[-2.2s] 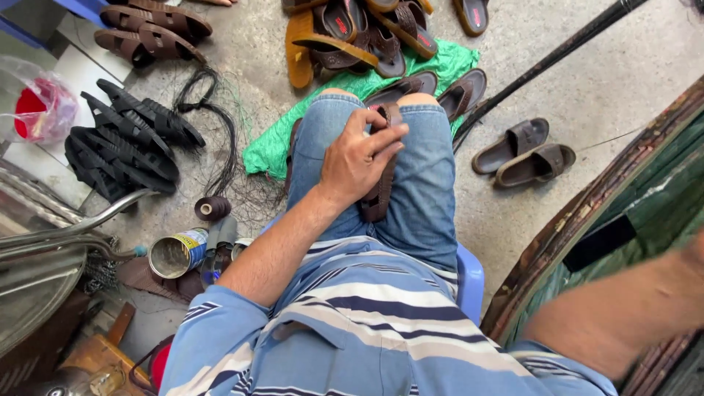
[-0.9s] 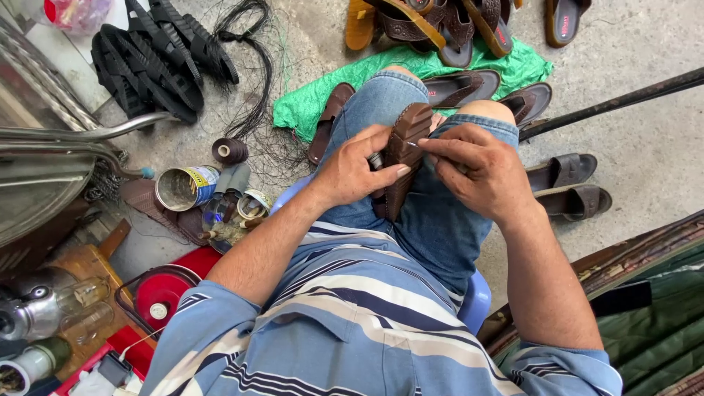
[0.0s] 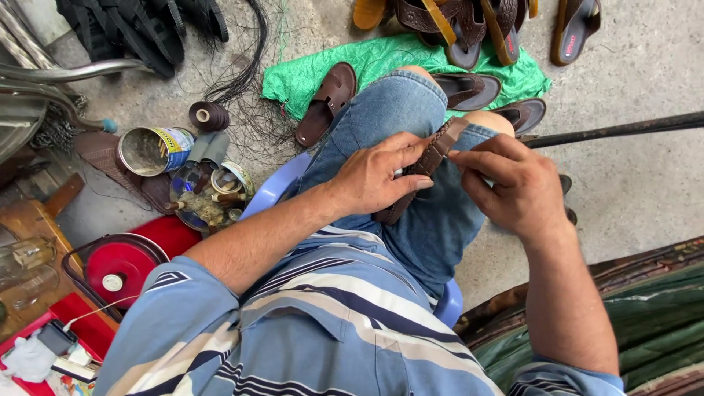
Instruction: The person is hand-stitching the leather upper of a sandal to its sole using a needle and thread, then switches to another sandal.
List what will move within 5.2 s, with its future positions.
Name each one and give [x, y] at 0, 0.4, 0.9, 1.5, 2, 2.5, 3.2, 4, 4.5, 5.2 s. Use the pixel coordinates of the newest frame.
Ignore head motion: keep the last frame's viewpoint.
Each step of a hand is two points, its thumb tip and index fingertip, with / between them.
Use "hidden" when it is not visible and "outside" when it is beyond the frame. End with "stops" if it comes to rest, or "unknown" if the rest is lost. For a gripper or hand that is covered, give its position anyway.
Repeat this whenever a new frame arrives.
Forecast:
brown leather slide sandal: [424, 165] [424, 163] [421, 163] [430, 164] [416, 161] [415, 167] [410, 168] [408, 175] [411, 181] [409, 164]
stitching awl: [468, 163] [469, 163] [468, 163] [473, 163] [453, 153] [445, 149] [438, 158] hidden hidden [469, 173]
left hand: [433, 185]/[436, 140] [431, 180]/[436, 136] [428, 179]/[433, 137] [435, 182]/[439, 142] [419, 176]/[423, 132] [351, 172]/[358, 168] [408, 153]/[415, 143] [412, 167]/[437, 126] [434, 180]/[453, 128] [421, 164]/[418, 109]
right hand: [464, 169]/[455, 159] [457, 162]/[456, 153] [445, 158]/[449, 153] [457, 161]/[479, 158] [437, 155]/[442, 145] [441, 157]/[440, 145] [433, 157]/[431, 140] [485, 191]/[479, 149] [489, 159]/[478, 134] [487, 187]/[478, 158]

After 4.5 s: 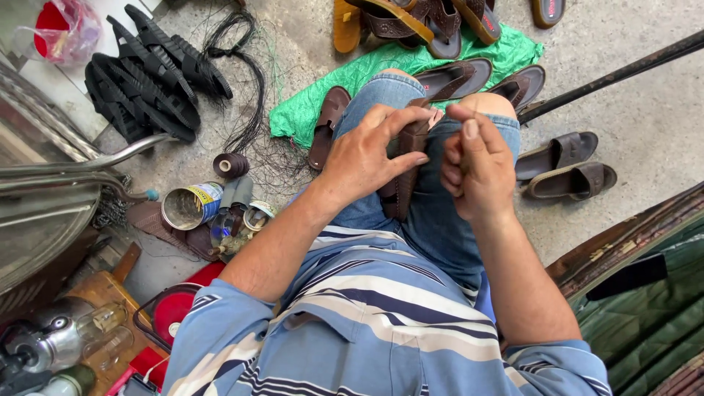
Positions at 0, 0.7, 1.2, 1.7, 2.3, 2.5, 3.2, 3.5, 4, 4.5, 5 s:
brown leather slide sandal: [405, 171] [402, 156] [408, 160] [408, 160] [409, 157] [408, 154] [412, 151] [412, 149] [406, 160] stops
stitching awl: hidden [456, 148] [457, 140] [466, 134] [452, 145] [449, 142] [445, 138] [456, 141] [462, 143] [462, 143] [452, 141]
left hand: [425, 163]/[427, 111] [411, 153]/[396, 105] [383, 173]/[389, 184] [327, 147]/[322, 118] [419, 161]/[414, 118] [417, 160]/[414, 119] [422, 157]/[419, 141] [422, 154]/[419, 131] [383, 136]/[388, 132] [386, 126]/[391, 129] [413, 152]/[411, 132]
right hand: [471, 130]/[456, 110] [477, 157]/[460, 132] [432, 144]/[435, 127] [456, 143]/[455, 116] [465, 152]/[442, 137] [465, 149]/[437, 135] [453, 139]/[433, 132] [442, 141]/[435, 133] [450, 146]/[447, 140] [447, 147]/[443, 140] [435, 142]/[431, 134]

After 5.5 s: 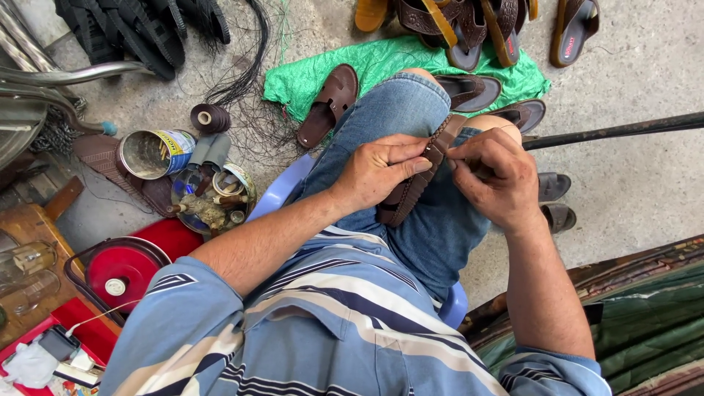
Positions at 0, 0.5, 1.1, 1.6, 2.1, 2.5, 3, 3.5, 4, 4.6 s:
brown leather slide sandal: [421, 172] [422, 173] [424, 173] [421, 175] [428, 176] [434, 179] [436, 175] [442, 176] [444, 179] [451, 176]
stitching awl: [471, 164] [458, 166] [447, 158] hidden hidden hidden hidden hidden hidden hidden
left hand: [429, 164]/[432, 142] [388, 154]/[396, 140] [408, 142]/[413, 124] [399, 152]/[449, 136] [408, 152]/[470, 144] [424, 161]/[482, 152] [415, 158]/[483, 146] [442, 184]/[477, 129] [445, 185]/[479, 132] [465, 192]/[487, 128]
right hand: [452, 161]/[454, 151] [452, 171]/[456, 152] [446, 166]/[443, 148] [449, 176]/[439, 146] [477, 195]/[461, 149] [482, 201]/[472, 165] [514, 207]/[515, 164] [504, 197]/[516, 162] [494, 190]/[529, 158] [548, 176]/[502, 196]

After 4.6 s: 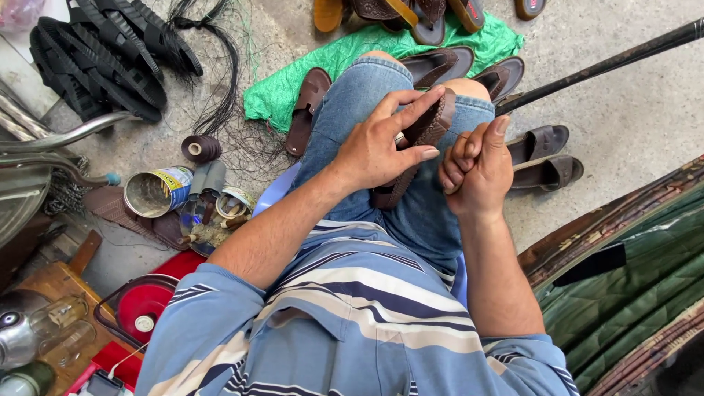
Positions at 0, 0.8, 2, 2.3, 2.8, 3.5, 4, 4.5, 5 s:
brown leather slide sandal: [418, 143] [420, 155] [373, 136] [359, 141] [313, 108] [37, 103] [41, 227] [55, 236] [57, 210]
stitching awl: hidden hidden [413, 205] [403, 206] [384, 188] [389, 204] [381, 187] [390, 212] [394, 208]
left hand: [436, 156]/[439, 88] [431, 140]/[453, 84] [354, 60]/[315, 94] [301, 60]/[321, 95] [333, 168]/[336, 157] [45, 103]/[58, 102] [69, 246]/[93, 233] [58, 240]/[67, 228] [71, 174]/[92, 159]
right hand: [511, 121]/[473, 152] [702, 244]/[703, 222] [393, 201]/[398, 179] [382, 204]/[383, 187] [365, 185]/[368, 165] [372, 175]/[373, 164] [360, 157]/[361, 147] [369, 181]/[372, 169] [375, 178]/[377, 170]

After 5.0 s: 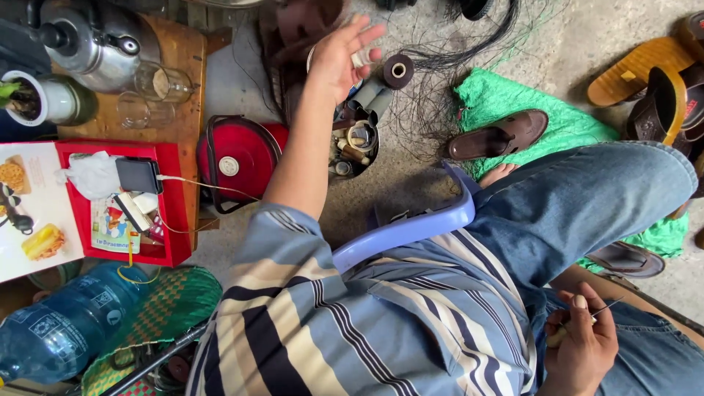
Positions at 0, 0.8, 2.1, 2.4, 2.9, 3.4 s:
stitching awl: [568, 329] [580, 341] [613, 327] [612, 325] [620, 352] [619, 337]
open tin can with blue and yellow label: [315, 59] [338, 54] [312, 218] [288, 215] stops
round metal bowl of tools: [350, 143] [350, 143] [350, 143] [350, 143] [350, 143] [356, 95]
left hand: [359, 17]/[367, 13] [343, 83]/[345, 86] [318, 230]/[304, 228] [297, 223]/[289, 221] [349, 172]/[354, 181] [361, 137]/[367, 142]
right hand: [580, 295]/[580, 286] [599, 306]/[600, 297] [635, 292]/[639, 283] [630, 290]/[632, 282] [639, 310]/[642, 304] [633, 295]/[635, 288]

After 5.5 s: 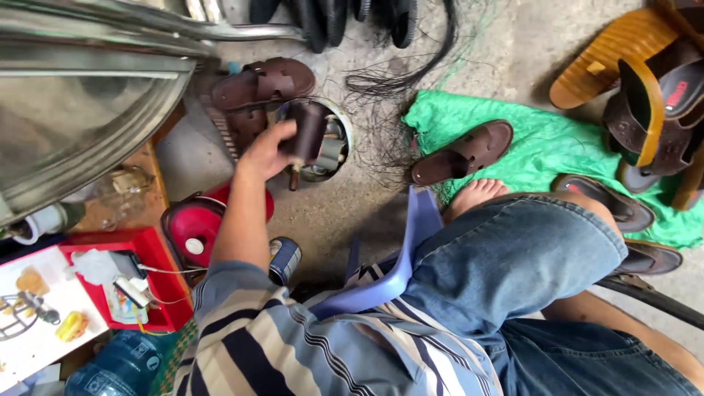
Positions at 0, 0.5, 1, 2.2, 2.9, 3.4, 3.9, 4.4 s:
brown leather slide sandal: [462, 154] [462, 154] [472, 149] [607, 157] outside outside outside [534, 353]
spool of dark brown thread: [305, 130] [309, 151] [313, 168] [313, 168] [313, 168] [313, 168] [313, 168] hidden
left hand: [303, 123]/[310, 122] [324, 169]/[299, 143] [481, 156]/[457, 168] [636, 223]/[668, 206] outside outside outside outside

